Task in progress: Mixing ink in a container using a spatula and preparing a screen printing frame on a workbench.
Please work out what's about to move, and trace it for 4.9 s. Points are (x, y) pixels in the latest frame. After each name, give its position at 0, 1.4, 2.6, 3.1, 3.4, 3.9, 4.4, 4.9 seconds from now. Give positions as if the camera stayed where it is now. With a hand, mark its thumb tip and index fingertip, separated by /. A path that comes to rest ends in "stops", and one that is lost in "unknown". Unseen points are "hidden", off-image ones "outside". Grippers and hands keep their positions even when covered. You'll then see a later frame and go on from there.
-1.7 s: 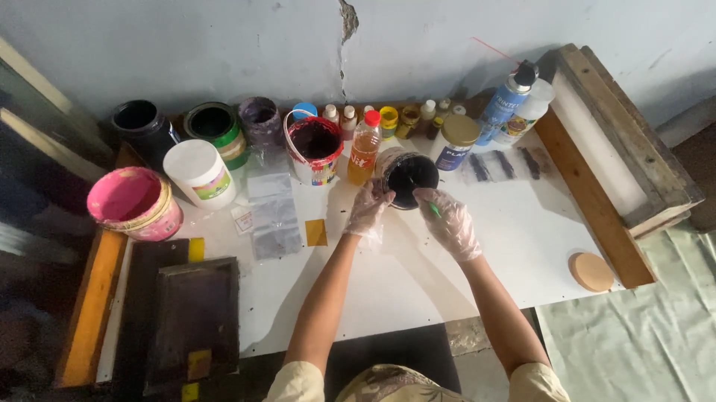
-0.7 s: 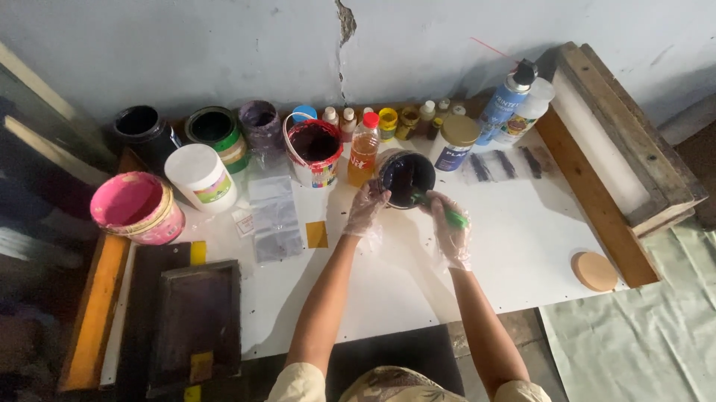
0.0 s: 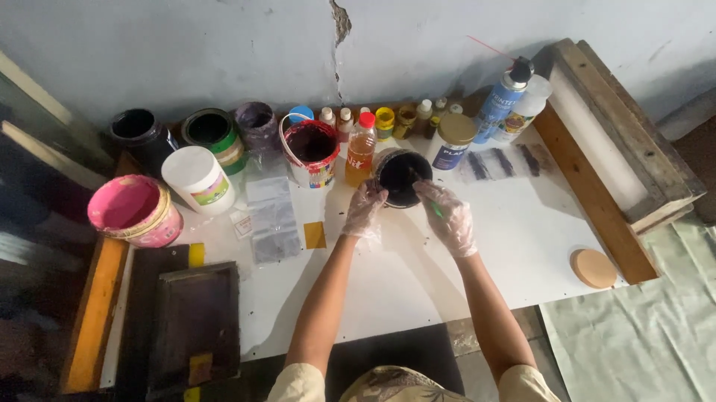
tub of dark ink: (403, 180) (402, 146) (399, 152) stops
green-handled spatula: (425, 192) (427, 145) stops
left hand: (395, 189)/(386, 182) (394, 145)/(391, 161) (367, 263)/(367, 255) (366, 268)/(364, 255) (354, 267)/(353, 249) (360, 261)/(353, 256) (361, 257)/(360, 260) (316, 240)/(313, 235)
right hand: (418, 195)/(414, 186) (440, 189)/(443, 189) (316, 248)/(313, 244) (313, 240)/(315, 242) (299, 238)/(293, 235) (315, 235)/(310, 237) (299, 240)/(297, 239) (279, 238)/(274, 232)

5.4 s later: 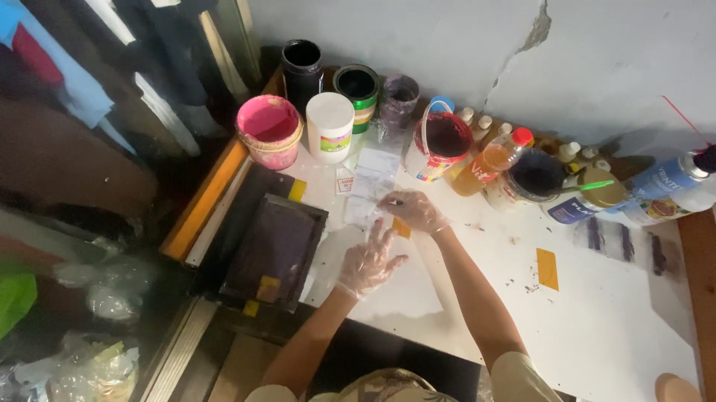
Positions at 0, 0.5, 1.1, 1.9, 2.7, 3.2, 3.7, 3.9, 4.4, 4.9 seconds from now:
clear plastic sheet: (371, 190) (371, 180) (378, 120) (387, 119) (506, 233) (504, 245) (490, 253) (483, 247) stops
left hand: (408, 260)/(394, 231) (406, 256)/(388, 226) (407, 255)/(387, 227) (399, 234)/(394, 214) (461, 258)/(455, 230) (433, 271)/(428, 261) (440, 248)/(428, 235) (437, 238)/(428, 225) (429, 234)/(425, 218) (435, 234)/(427, 218)
right hand: (381, 209)/(379, 203) (379, 186)/(377, 180) (401, 101)/(399, 95) (423, 116)/(424, 112) (563, 233)/(572, 233) (601, 236)/(609, 241) (572, 271)/(564, 272) (551, 272)/(549, 280) (551, 279)/(543, 284) (579, 278)/(571, 276)

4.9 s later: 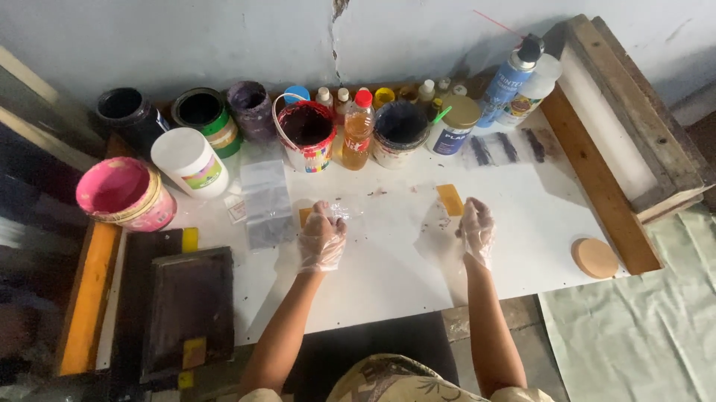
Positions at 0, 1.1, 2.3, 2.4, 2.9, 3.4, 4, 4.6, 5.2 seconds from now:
left hand: (340, 219)/(328, 208) (332, 194)/(333, 189) (352, 195)/(350, 184) (353, 195)/(352, 184) (347, 195)/(350, 185) (332, 189)/(337, 180) (297, 189)/(313, 198) (292, 224)/(291, 216) (159, 330)/(136, 333)
right hand: (471, 200)/(468, 201) (428, 199)/(435, 180) (419, 183)/(407, 180) (391, 194)/(384, 187) (420, 188)/(429, 173) (462, 169)/(451, 167) (436, 176)/(425, 182) (393, 197)/(394, 195) (230, 311)/(244, 306)

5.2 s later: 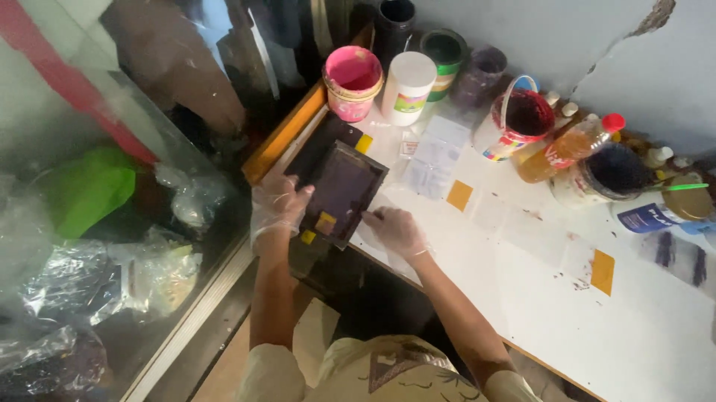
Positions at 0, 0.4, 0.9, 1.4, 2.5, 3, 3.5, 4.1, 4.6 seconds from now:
small dark screen printing frame: (342, 194) (345, 194) (344, 193) (482, 223) (581, 258) (586, 254) (579, 252) (579, 252) (587, 252)
left hand: (312, 188)/(293, 179) (315, 193)/(307, 186) (317, 190)/(308, 188) (452, 219)/(434, 216) (540, 255)/(528, 244) (542, 248)/(528, 243) (536, 247)/(524, 242) (533, 249)/(523, 243) (546, 243)/(528, 237)
right hand: (362, 213)/(369, 218) (356, 211)/(369, 222) (363, 209)/(375, 220) (497, 246)/(508, 258) (607, 282)/(611, 284) (607, 274)/(611, 281) (602, 269)/(605, 278) (608, 268)/(609, 279) (631, 264)/(621, 281)

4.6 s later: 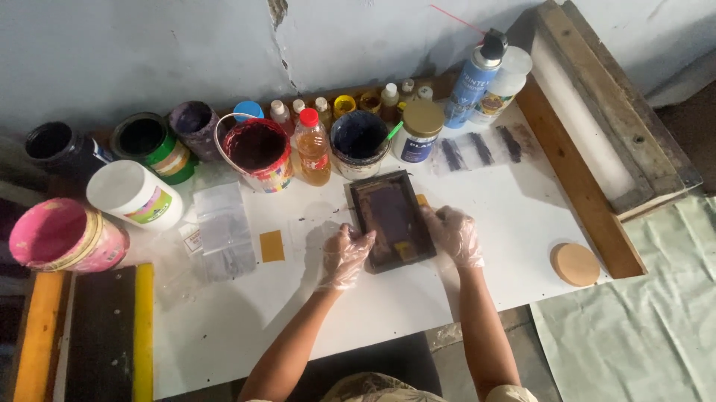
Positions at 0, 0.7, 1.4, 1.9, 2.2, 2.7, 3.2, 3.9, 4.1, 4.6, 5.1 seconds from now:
green-handled spatula: (386, 141) (386, 141) (381, 127) (388, 118) (393, 121) (402, 123) (370, 132) (402, 134) (411, 135) (422, 141) (436, 172)
small dark screen printing frame: (393, 221) (388, 226) (387, 232) (379, 236) (382, 231) (383, 230) stops
left hand: (365, 234)/(352, 238) (373, 246)/(370, 241) (373, 246)/(373, 239) (371, 259)/(371, 253) (382, 277)/(372, 258) (380, 293)/(376, 262) (377, 286)/(375, 258) (378, 281)/(376, 264) stops
right hand: (422, 209)/(431, 221) (416, 180)/(421, 185) (375, 113)/(389, 118) (392, 107)/(401, 110) (406, 103)/(409, 113) (416, 99)/(423, 114) (359, 127)/(369, 130) (416, 108)/(424, 122) (433, 117)/(430, 133) (438, 115)/(446, 136) (460, 161)/(473, 173)

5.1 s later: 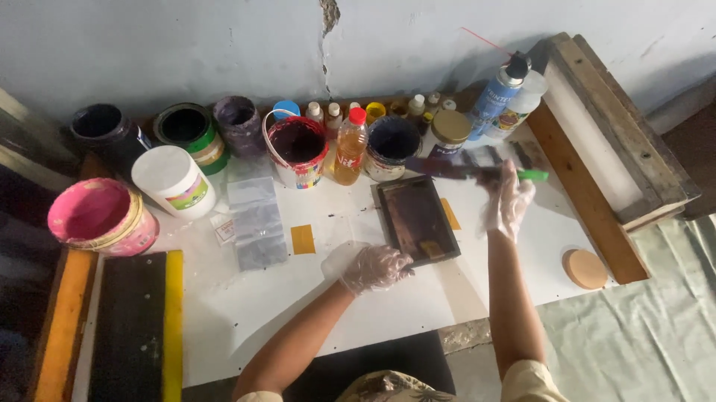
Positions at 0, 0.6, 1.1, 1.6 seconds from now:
green-handled spatula: (475, 172) (436, 217) stops
right hand: (504, 160)/(510, 174) (438, 214)/(441, 212) stops

